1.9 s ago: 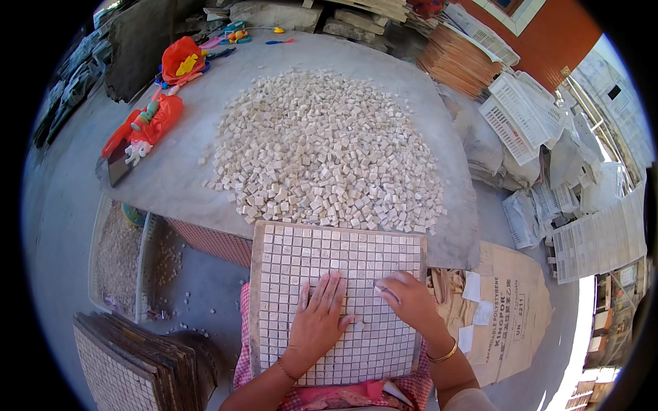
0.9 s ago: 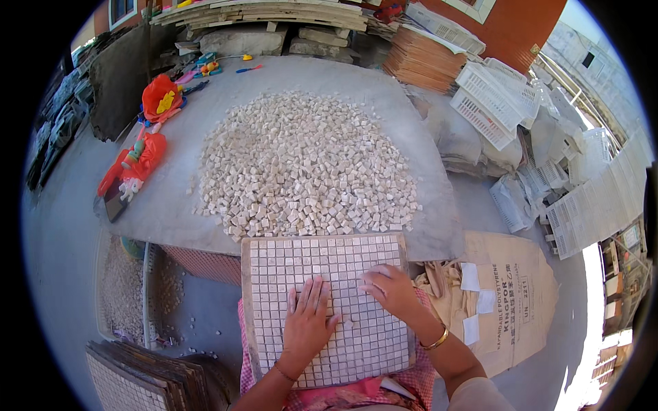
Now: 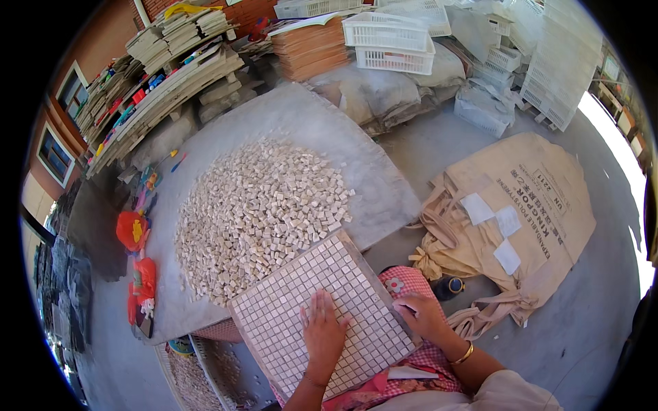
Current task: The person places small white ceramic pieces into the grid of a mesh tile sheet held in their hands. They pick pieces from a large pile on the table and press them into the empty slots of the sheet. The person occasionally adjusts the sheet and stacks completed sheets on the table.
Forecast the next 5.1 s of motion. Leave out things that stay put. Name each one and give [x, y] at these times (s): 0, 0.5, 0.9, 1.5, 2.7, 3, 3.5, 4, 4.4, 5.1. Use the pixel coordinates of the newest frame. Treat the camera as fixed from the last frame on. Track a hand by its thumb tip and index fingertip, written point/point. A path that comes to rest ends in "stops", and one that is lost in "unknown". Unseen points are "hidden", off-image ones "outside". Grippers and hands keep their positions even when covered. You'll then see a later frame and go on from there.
left hand: [349, 319]/[328, 294] [346, 322]/[322, 295] [327, 358]/[302, 339] [340, 353]/[338, 337] [326, 370]/[332, 366] [324, 370]/[330, 366] [324, 370]/[331, 367] [325, 370]/[332, 367] outside outside
right hand: [398, 309]/[397, 304] [356, 291]/[352, 285] [355, 290]/[354, 283] [356, 303]/[354, 295] [365, 274]/[368, 274] [356, 277]/[360, 273] [356, 285]/[356, 282] [348, 284]/[344, 282] [357, 282]/[353, 278] [388, 307]/[386, 303]

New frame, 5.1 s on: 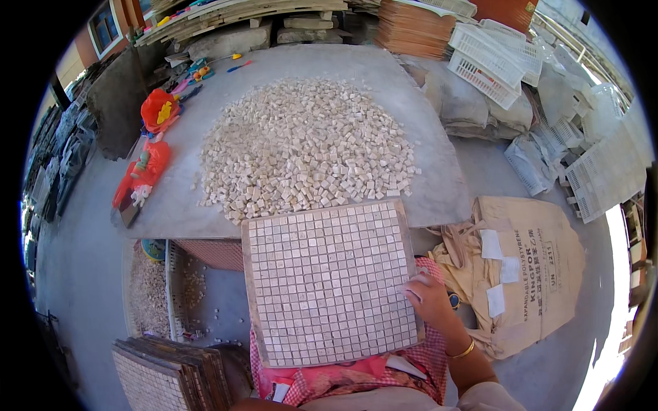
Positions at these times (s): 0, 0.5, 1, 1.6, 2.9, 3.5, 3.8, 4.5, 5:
pale plastic grid mold tray: [331, 285] [332, 285] [332, 285] [332, 284] [333, 286] [322, 285] [308, 284] [297, 283] [305, 283]
sheet of small white mosaic tiles: [331, 285] [332, 285] [332, 285] [332, 284] [333, 286] [322, 285] [308, 284] [297, 283] [305, 283]
left hand: outside outside outside outside outside [227, 314]/[228, 312] [253, 315]/[252, 310] [266, 311]/[265, 307] [266, 321]/[265, 318]
right hand: [405, 294]/[405, 288] [413, 291]/[413, 283] [413, 291]/[414, 283] [410, 294]/[411, 289] [409, 284]/[414, 280] [346, 293]/[352, 252] [294, 263]/[292, 224] [270, 276]/[267, 237] [286, 262]/[289, 220]

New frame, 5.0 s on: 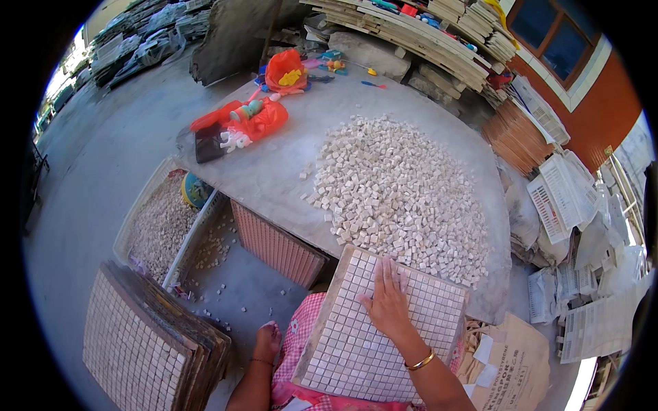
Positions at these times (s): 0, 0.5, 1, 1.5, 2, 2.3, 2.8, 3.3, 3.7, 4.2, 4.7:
pale plastic grid mold tray: [382, 327] [386, 328] [385, 326] [382, 326] [381, 325] [380, 325] [389, 331] [432, 358] [432, 358] [432, 358] hidden
orange square board: [276, 247] [276, 247] [276, 247] [276, 247] [274, 242] [267, 248] [245, 254] hidden [390, 389] [402, 357] [401, 340]
sheet of small white mosaic tiles: [382, 327] [386, 328] [385, 326] [382, 326] [381, 325] [380, 325] [389, 331] [432, 358] [432, 358] hidden hidden
left hand: [273, 324]/[274, 321] [272, 332]/[272, 330] [269, 334]/[270, 328] [218, 219]/[213, 223] [298, 261]/[296, 243] [292, 260]/[292, 253] [230, 244]/[228, 246] [183, 408]/[189, 386] [242, 368]/[202, 327] [312, 350]/[292, 349] [312, 326]/[296, 328]
right hand: [358, 296]/[382, 263] [365, 330]/[392, 297] [363, 333]/[388, 300] [398, 340]/[414, 316] unknown

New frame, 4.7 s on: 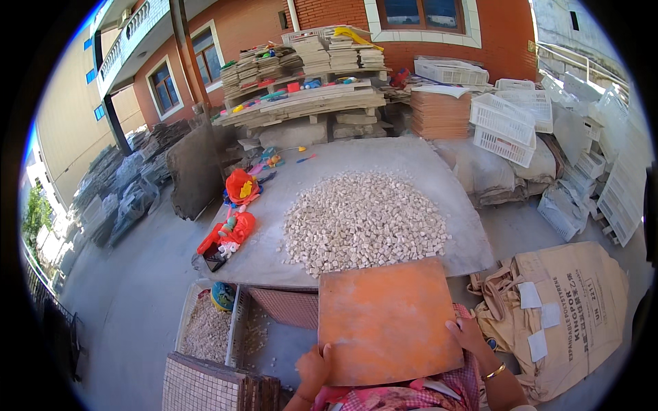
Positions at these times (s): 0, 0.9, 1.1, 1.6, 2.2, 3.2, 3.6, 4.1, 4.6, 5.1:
pale plastic grid mold tray: hidden hidden hidden hidden hidden [398, 324] [390, 320] [387, 314] [385, 312] [391, 320]
left hand: [328, 345]/[320, 354] [309, 341]/[314, 332] [315, 342]/[319, 334] [315, 326]/[318, 320] [325, 322]/[330, 318] [323, 340]/[337, 325] [332, 331]/[342, 316] [355, 302]/[340, 278] [342, 348]/[329, 327] [349, 388]/[333, 364]
right hand: [446, 323]/[457, 330] [435, 317]/[449, 300] [429, 322]/[449, 302] [432, 310]/[443, 298] [430, 305]/[423, 308] [462, 313]/[455, 299] [448, 310]/[440, 301] [416, 294]/[423, 265] [434, 340]/[449, 313] [458, 369]/[468, 339]

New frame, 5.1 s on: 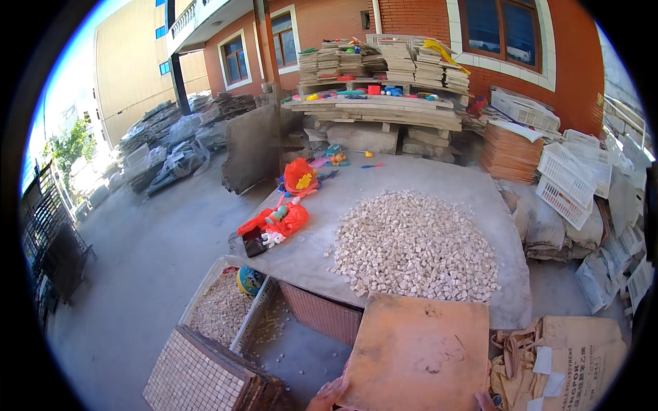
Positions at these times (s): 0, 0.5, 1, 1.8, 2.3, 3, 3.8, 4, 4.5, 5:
pale plastic grid mold tray: [419, 356] [441, 278] [434, 242] stops
left hand: [353, 410]/[346, 383] [366, 276]/[356, 278] [378, 252]/[369, 253] [413, 345]/[399, 309] [401, 336]/[391, 306] [394, 338]/[393, 308] [413, 331]/[403, 299] [413, 329]/[402, 299] [417, 336]/[406, 303] [435, 333]/[428, 302]
right hand: outside/[483, 392] [500, 291]/[508, 289] [481, 267]/[488, 276] [494, 362]/[496, 353] [480, 364]/[477, 359] stops

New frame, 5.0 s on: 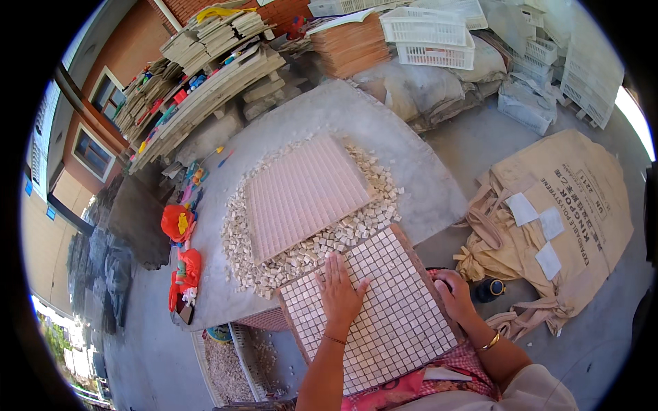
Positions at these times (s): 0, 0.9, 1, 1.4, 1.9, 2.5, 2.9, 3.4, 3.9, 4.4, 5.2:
left hand: [369, 279]/[337, 255] [367, 281]/[339, 258] [363, 279]/[335, 256] [359, 280]/[339, 258] [384, 278]/[356, 252] [362, 269]/[351, 250] [340, 261]/[339, 259] [341, 263]/[338, 255] [373, 278]/[348, 256] [375, 306]/[352, 278] [374, 334]/[347, 308]
right hand: [437, 282]/[437, 278] [437, 280]/[436, 279] [438, 279]/[437, 278] [438, 282]/[438, 278] [439, 280]/[437, 278] [400, 293]/[401, 263] [400, 294]/[402, 269] [400, 292]/[401, 269] [404, 289]/[404, 268] [397, 313]/[395, 277] [394, 360]/[383, 327]

